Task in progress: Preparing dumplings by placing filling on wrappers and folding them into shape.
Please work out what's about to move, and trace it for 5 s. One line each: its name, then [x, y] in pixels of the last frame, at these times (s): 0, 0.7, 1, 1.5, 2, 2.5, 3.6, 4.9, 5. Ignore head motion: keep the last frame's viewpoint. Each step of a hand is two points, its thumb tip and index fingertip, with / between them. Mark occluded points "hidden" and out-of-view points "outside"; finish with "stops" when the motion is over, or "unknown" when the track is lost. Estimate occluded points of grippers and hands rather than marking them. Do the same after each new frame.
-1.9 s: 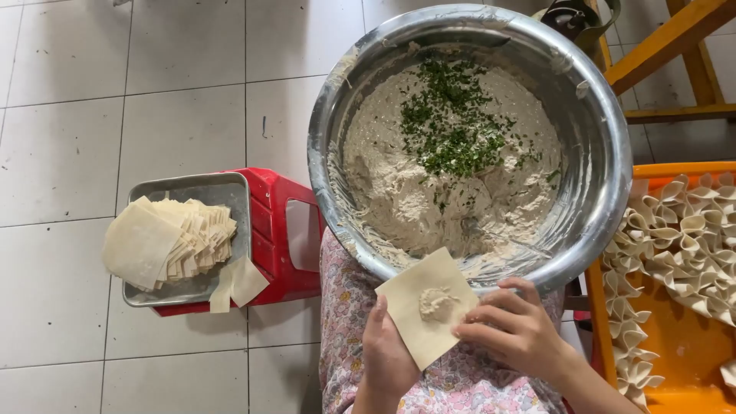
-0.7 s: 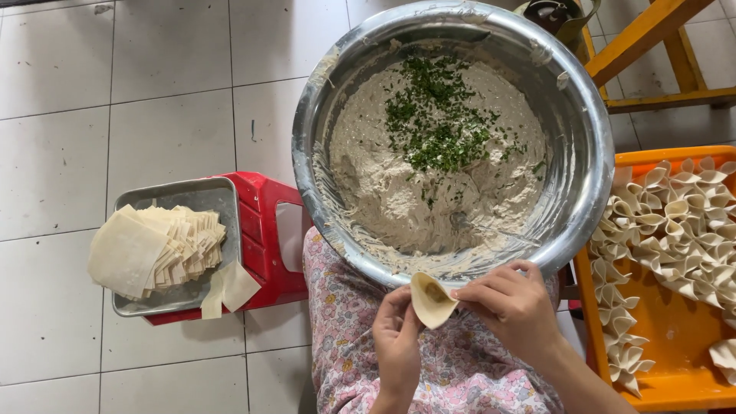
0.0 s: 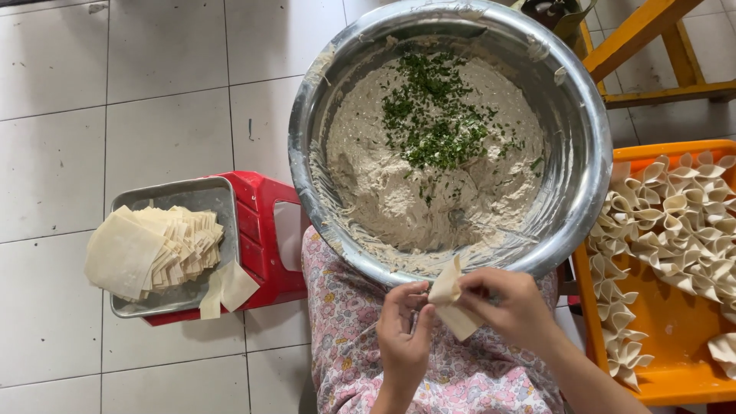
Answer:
square dumpling wrapper: [453, 299] [459, 304] [460, 302] [493, 303] [653, 285] [625, 268] hidden hidden hidden
square dumpling wrapper: [122, 253] [122, 253] [122, 253] [122, 253] [122, 253] [122, 253] [122, 253] [105, 248] [115, 245]
metal spoon: hidden hidden hidden hidden hidden hidden [501, 226] [410, 253] [406, 250]
left hand: [432, 307]/[426, 289] [456, 320]/[445, 280] [463, 310]/[455, 281] [477, 297]/[484, 287] [511, 310]/[510, 291] [462, 300]/[469, 290] [294, 308]/[298, 301] [141, 243]/[138, 247] [99, 254]/[96, 252]
right hand: [460, 303]/[455, 287] [467, 307]/[460, 299] [471, 319]/[468, 294] [514, 314]/[504, 311] [662, 299]/[632, 289] [638, 281]/[616, 272] [593, 215]/[586, 212] [437, 256]/[433, 255] [437, 255]/[431, 251]

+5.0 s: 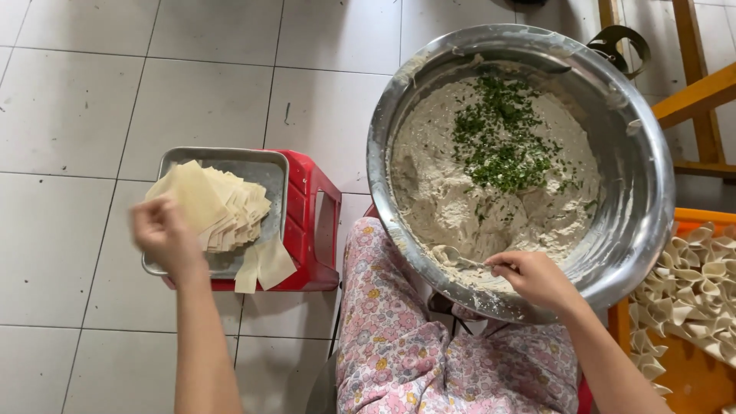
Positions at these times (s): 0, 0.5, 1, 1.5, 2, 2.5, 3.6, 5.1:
square dumpling wrapper: [187, 198] [229, 306] [363, 301] [450, 290] [444, 289] [460, 294] [490, 300] [534, 315]
metal spoon: [469, 262] [462, 244] [468, 259] [473, 291] [531, 251] [538, 251] stops
left hand: [169, 203]/[167, 201] [158, 346]/[206, 297] [315, 308]/[338, 282] [409, 281]/[433, 262] [386, 280]/[417, 257] [410, 282]/[442, 264] [467, 298]/[459, 289] [519, 325]/[508, 284]
right hand: [496, 273]/[488, 268] [482, 262]/[474, 255] [498, 274]/[482, 270] [522, 312]/[504, 294] [555, 262]/[534, 250] [513, 319]/[515, 280] [506, 317]/[509, 306] [529, 318]/[527, 303]

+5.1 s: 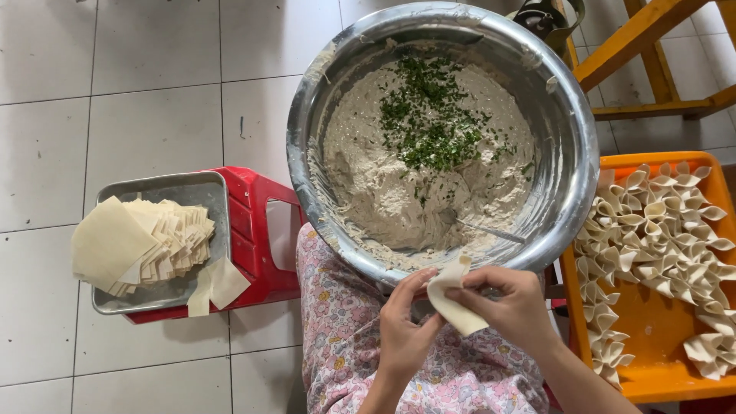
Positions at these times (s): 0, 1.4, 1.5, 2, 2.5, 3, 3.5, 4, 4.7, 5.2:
square dumpling wrapper: [454, 297] [571, 313] [621, 308] [620, 288] hidden hidden hidden hidden hidden hidden
square dumpling wrapper: [110, 241] [110, 241] [110, 241] [110, 241] [110, 241] [110, 241] [101, 238] [101, 239] [93, 241] [56, 259]
metal spoon: [481, 228] [481, 228] [481, 228] [481, 228] [481, 228] [471, 226] [435, 256] [423, 258] [435, 257] [413, 253]
left hand: [449, 307]/[434, 269] [512, 330]/[506, 305] [500, 323]/[500, 303] [457, 318]/[471, 307] [414, 315]/[431, 301] [160, 297]/[143, 287] [155, 246]/[122, 236] [157, 248]/[148, 243] [157, 250]/[139, 242] [3, 293]/[15, 291]
right hand: [454, 300]/[454, 285] [572, 326]/[563, 314] [634, 322]/[615, 307] [629, 296]/[612, 285] [660, 285]/[660, 270] [479, 246]/[481, 213] [463, 254]/[453, 260] [455, 257]/[450, 259] [471, 253]/[463, 262] [452, 256]/[441, 264]

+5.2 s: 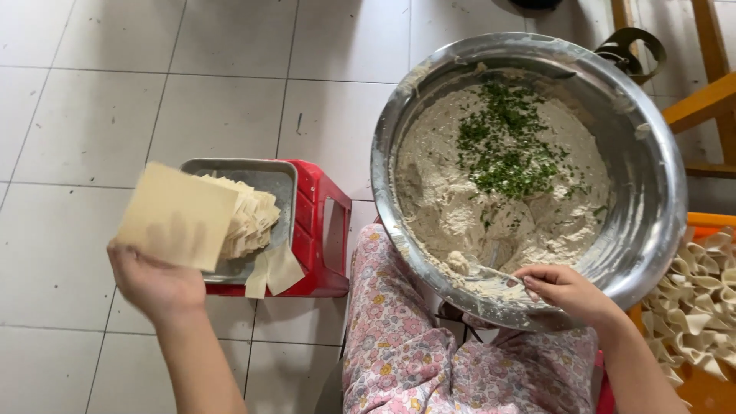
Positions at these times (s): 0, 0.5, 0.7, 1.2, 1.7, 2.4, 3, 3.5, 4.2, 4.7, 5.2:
square dumpling wrapper: [177, 216] [323, 330] [353, 328] [404, 292] [432, 304] [420, 299] [480, 317] [469, 309] [490, 310] [509, 312] [504, 325]
metal spoon: [488, 270] [500, 263] [486, 275] [465, 281] [508, 296] [525, 255] stops
left hand: [132, 240]/[141, 239] [269, 343]/[300, 304] [303, 336]/[348, 328] [371, 289]/[387, 273] [391, 288]/[425, 277] [375, 292]/[402, 269] [482, 344]/[492, 306] [480, 317]/[485, 306] [488, 328]/[494, 308] [504, 337]/[491, 290] [507, 338]/[504, 301]
right hand: [524, 280]/[509, 286] [529, 278]/[520, 274] [496, 272]/[487, 272] [513, 304]/[492, 293] [556, 305]/[541, 294] [511, 293]/[501, 263] [502, 320]/[506, 309] [503, 324]/[502, 316] [504, 312]/[502, 305] [515, 301]/[506, 293] [528, 328]/[515, 325]

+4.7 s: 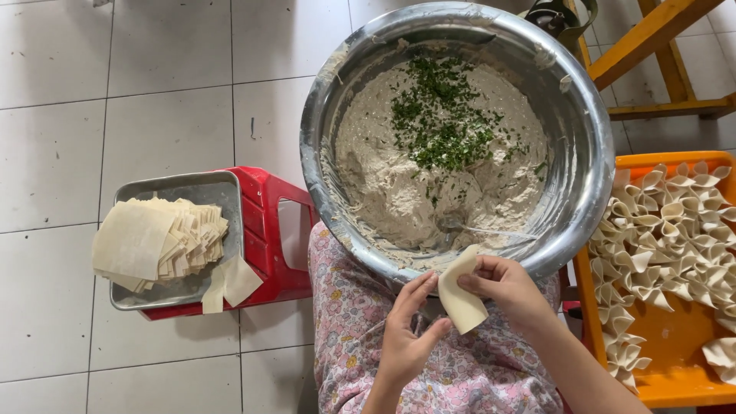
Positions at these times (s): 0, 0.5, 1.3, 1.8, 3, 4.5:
square dumpling wrapper: [462, 290] [456, 305] [460, 307] [483, 312] [629, 306] hidden
metal spoon: [480, 230] [480, 230] [480, 230] [480, 230] [480, 230] [433, 256]
left hand: [451, 318]/[435, 274] [457, 318]/[450, 282] [458, 302]/[463, 290] [497, 328]/[488, 289] [445, 302]/[463, 298] [174, 242]/[161, 238]
right hand: [461, 280]/[455, 272] [473, 306]/[464, 303] [479, 315]/[481, 295] [499, 321]/[487, 309] [648, 335]/[622, 309] [471, 267]/[451, 261]

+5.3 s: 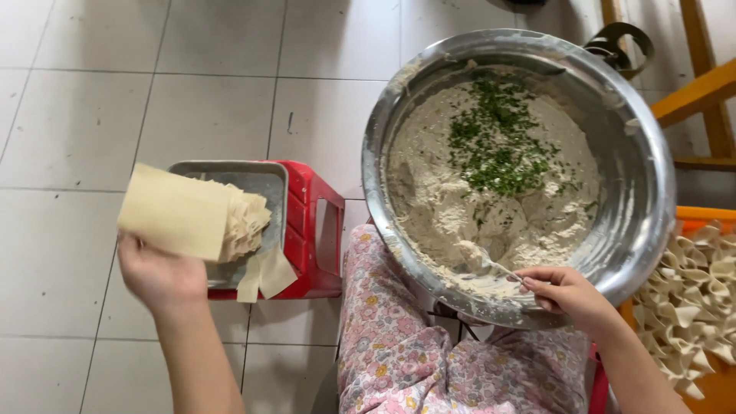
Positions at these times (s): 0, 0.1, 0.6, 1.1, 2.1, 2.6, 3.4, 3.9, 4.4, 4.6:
square dumpling wrapper: [174, 213] [211, 227] [450, 273] [476, 290] [471, 294] [504, 307] [492, 301] [517, 300] [533, 302] [542, 304]
metal spoon: [498, 267] [504, 266] [524, 297] [511, 302] [530, 258] stops
left hand: [132, 222]/[140, 199] [167, 247]/[165, 209] [398, 263]/[415, 236] [424, 277]/[436, 245] [407, 281]/[440, 262] [484, 329]/[502, 285] [471, 302]/[474, 293] [491, 324]/[507, 303] [515, 328]/[503, 287] [522, 328]/[503, 286]
right hand: [525, 282]/[511, 280] [530, 283]/[515, 277] [560, 323]/[544, 304] [554, 316]/[546, 303] [499, 358]/[503, 317] [511, 307]/[518, 293] [513, 310]/[512, 299] [515, 306]/[514, 296] [526, 289]/[520, 288] [525, 293]/[522, 294]

